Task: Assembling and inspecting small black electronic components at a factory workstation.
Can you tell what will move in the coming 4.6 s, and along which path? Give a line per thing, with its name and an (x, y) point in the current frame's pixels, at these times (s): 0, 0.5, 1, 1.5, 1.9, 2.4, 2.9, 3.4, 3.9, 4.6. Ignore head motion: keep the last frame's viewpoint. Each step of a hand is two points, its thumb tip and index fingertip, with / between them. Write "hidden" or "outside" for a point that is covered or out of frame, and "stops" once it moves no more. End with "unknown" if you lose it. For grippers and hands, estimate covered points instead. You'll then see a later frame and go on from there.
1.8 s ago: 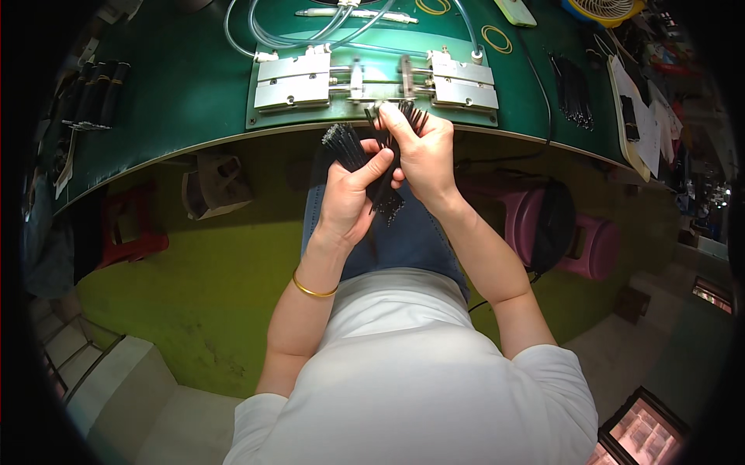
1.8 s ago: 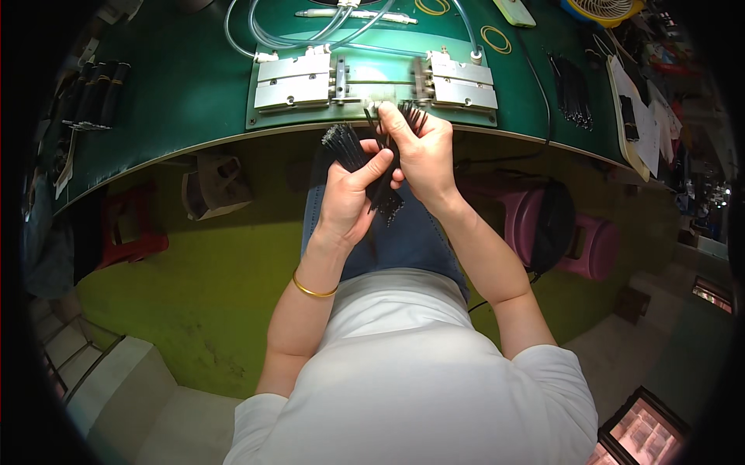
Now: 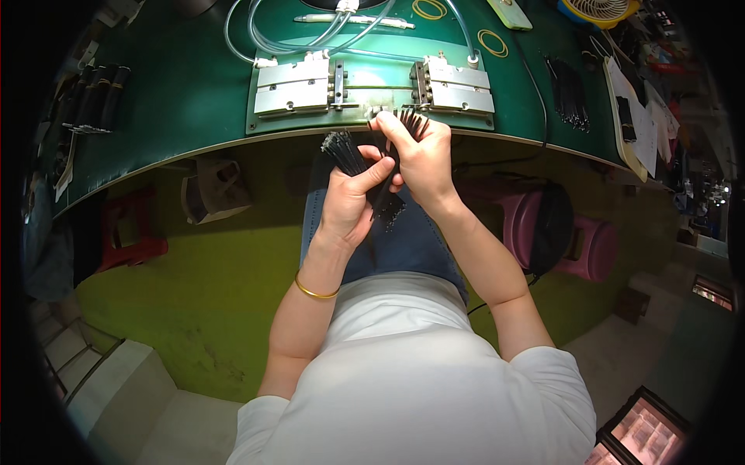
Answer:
bundle of thin black wires: (363, 173) (363, 174) (369, 173) (347, 173) (374, 181) (362, 177) stops
left hand: (387, 159)/(381, 159) (388, 162)/(381, 164) (396, 163)/(389, 163) (383, 167)/(387, 163) (403, 178)/(401, 172) (384, 166)/(388, 163) (384, 163)/(390, 160) (382, 163)/(387, 161) stops
right hand: (385, 115)/(375, 132) (379, 121)/(372, 140) (391, 116)/(381, 134) (387, 130)/(382, 137) (404, 139)/(401, 143) (384, 126)/(373, 137) (383, 118)/(372, 136) (380, 121)/(371, 139) (386, 117)/(374, 133) (381, 121)/(371, 137)

